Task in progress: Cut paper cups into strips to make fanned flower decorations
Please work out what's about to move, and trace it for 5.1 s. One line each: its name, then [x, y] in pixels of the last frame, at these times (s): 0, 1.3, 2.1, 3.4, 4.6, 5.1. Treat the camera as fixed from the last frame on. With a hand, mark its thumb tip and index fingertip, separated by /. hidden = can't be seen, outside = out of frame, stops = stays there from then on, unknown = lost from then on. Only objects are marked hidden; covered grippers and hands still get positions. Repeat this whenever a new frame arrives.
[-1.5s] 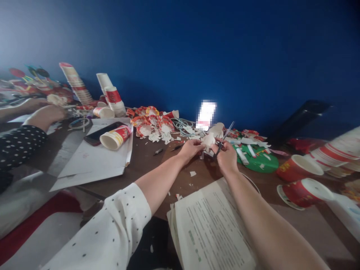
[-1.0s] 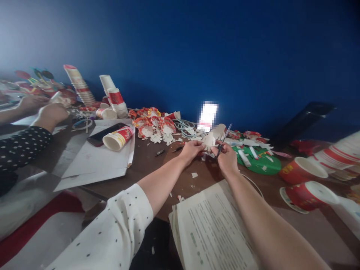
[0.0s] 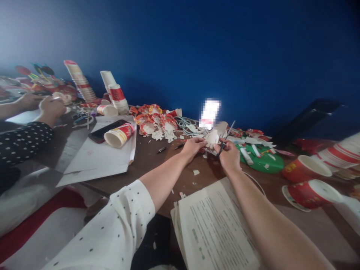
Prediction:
black-handled scissors: [225, 140] [209, 152] [210, 145] [209, 142] [228, 138] [231, 139]
white paper cup cutout: [213, 138] [204, 141] [203, 143] [204, 145] [208, 143] [212, 145]
left hand: [210, 142]/[206, 142] [206, 134]/[202, 138] [206, 135]/[201, 138] [205, 136]/[203, 138] [206, 139]/[203, 140] [209, 145]/[207, 144]
right hand: [212, 142]/[217, 139] [204, 154]/[202, 153] [208, 152]/[208, 144] [208, 150]/[208, 145] [215, 141]/[216, 139] [217, 142]/[221, 139]

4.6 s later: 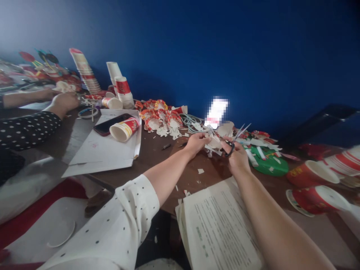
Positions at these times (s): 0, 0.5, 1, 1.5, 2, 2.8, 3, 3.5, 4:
black-handled scissors: [235, 139] [238, 140] [235, 141] [232, 141] [226, 142] [218, 142] [217, 143] stops
white paper cup cutout: [214, 143] [218, 144] [219, 142] [215, 143] [211, 144] [207, 136] stops
left hand: [213, 138]/[209, 139] [214, 145]/[213, 143] [219, 147]/[214, 144] [215, 141]/[210, 142] [216, 141]/[214, 140] [213, 136]/[210, 135] stops
right hand: [222, 141]/[222, 139] [224, 142]/[227, 139] [222, 142]/[225, 138] [218, 143]/[222, 139] [215, 144]/[215, 139] [212, 147]/[213, 152] [212, 148]/[213, 155] [210, 149]/[207, 150] [210, 149]/[209, 152]

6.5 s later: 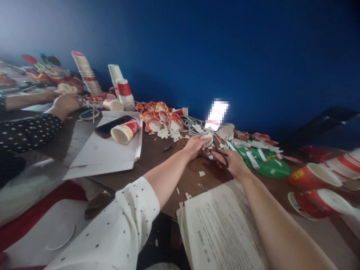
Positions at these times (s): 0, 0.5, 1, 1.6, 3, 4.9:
black-handled scissors: [216, 146] [217, 147] [217, 148] [218, 146] [217, 148] [231, 141]
white paper cup cutout: [208, 139] [210, 139] [211, 140] [212, 141] [212, 143] [215, 143]
right hand: [210, 153]/[208, 153] [211, 151]/[211, 157] [210, 150]/[215, 160] [211, 149]/[216, 160] [210, 151]/[215, 161] [219, 144]/[218, 141]

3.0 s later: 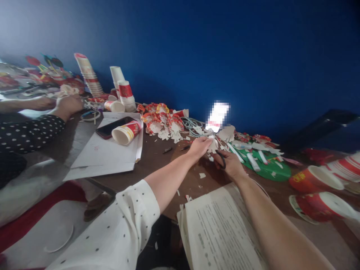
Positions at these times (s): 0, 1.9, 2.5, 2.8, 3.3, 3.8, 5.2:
black-handled scissors: [218, 149] [232, 143] [221, 144] [217, 145] [215, 146] stops
white paper cup cutout: [213, 145] [215, 145] [209, 141] [208, 140] [205, 136] stops
left hand: [213, 139]/[210, 145] [220, 146]/[218, 144] [214, 139]/[211, 138] [213, 139]/[210, 137] [212, 138]/[209, 136] stops
right hand: [210, 152]/[216, 163] [220, 146]/[219, 143] [215, 147]/[214, 152] [213, 149]/[213, 156] [210, 151]/[209, 156] [209, 152]/[209, 156] [209, 151]/[211, 159]

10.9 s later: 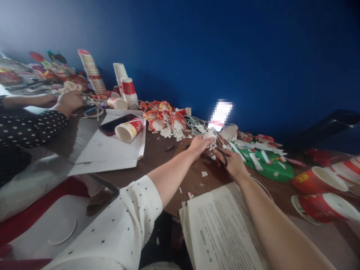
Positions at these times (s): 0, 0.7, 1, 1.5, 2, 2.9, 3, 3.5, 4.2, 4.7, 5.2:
black-handled scissors: [218, 146] [218, 146] [219, 145] [221, 144] [221, 145] [216, 148] [216, 148] [224, 144] [239, 142] stops
white paper cup cutout: [210, 137] [210, 137] [209, 137] [208, 135] [209, 134] [212, 134] [212, 134] [214, 134] [225, 141] stops
left hand: [214, 138]/[212, 139] [214, 138]/[212, 140] [214, 138]/[212, 139] [210, 138]/[210, 134] [211, 140]/[210, 135] [213, 136]/[209, 134] [213, 136]/[210, 134] [212, 137]/[211, 134] [223, 147]/[221, 140] [225, 150]/[221, 144] [223, 147]/[218, 145]
right hand: [212, 150]/[214, 158] [213, 149]/[215, 159] [213, 148]/[215, 157] [214, 148]/[216, 155] [214, 148]/[215, 155] [210, 152]/[209, 154] [210, 152]/[209, 154] [216, 147]/[216, 148] [226, 144]/[228, 142] stops

